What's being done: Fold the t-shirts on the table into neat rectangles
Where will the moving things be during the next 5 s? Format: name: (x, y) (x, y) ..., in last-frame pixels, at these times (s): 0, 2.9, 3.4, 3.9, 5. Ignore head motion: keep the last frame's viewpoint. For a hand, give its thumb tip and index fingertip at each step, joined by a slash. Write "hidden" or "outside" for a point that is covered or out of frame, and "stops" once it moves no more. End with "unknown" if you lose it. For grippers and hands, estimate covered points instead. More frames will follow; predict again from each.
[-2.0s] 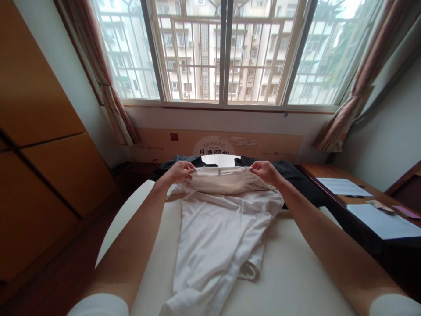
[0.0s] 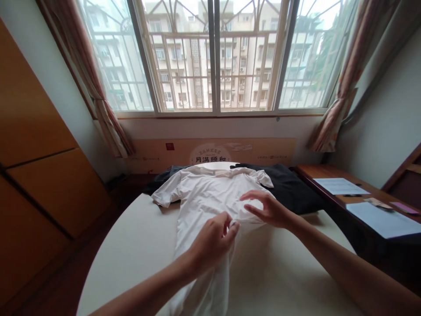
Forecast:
white t-shirt: (209, 215) hidden (227, 241) (227, 235) (227, 236)

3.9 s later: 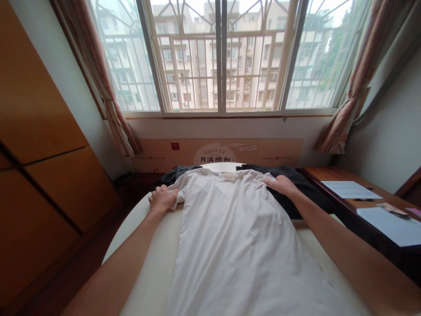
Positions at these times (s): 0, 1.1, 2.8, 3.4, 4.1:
left hand: (176, 189)/(168, 190) (164, 191)/(161, 191) (160, 193)/(157, 188) (192, 195)/(188, 184) (193, 196)/(188, 186)
right hand: (266, 181)/(272, 182) (281, 183)/(283, 181) (269, 187)/(270, 185) (277, 184)/(280, 186) (239, 182)/(235, 178)

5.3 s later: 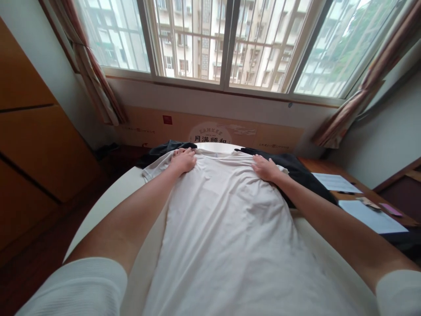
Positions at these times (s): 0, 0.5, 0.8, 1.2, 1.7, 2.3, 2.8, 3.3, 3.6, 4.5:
right hand: (253, 165)/(253, 158) (276, 171)/(278, 173) (277, 167)/(279, 172) (276, 162)/(276, 165) (268, 158)/(270, 154) (269, 152)/(269, 153) (280, 171)/(272, 167) unknown

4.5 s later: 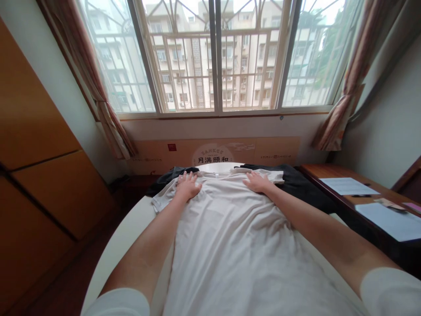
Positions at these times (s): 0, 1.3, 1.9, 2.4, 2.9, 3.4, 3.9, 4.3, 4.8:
left hand: (201, 183)/(196, 175) (201, 183)/(196, 175) (201, 183)/(197, 176) (200, 183)/(196, 176) (203, 191)/(202, 184) (210, 207)/(210, 196) stops
right hand: (243, 179)/(246, 173) outside unknown

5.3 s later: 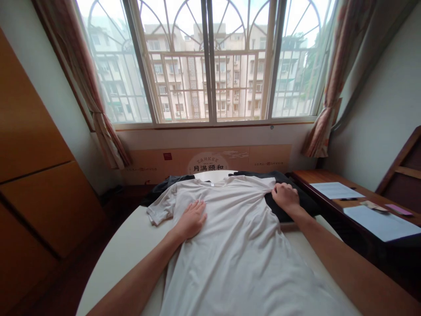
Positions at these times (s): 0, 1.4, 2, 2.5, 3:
right hand: (275, 189)/(276, 190) (256, 203)/(252, 192) (266, 183)/(276, 183) (249, 174)/(247, 174) (220, 197)/(222, 192)

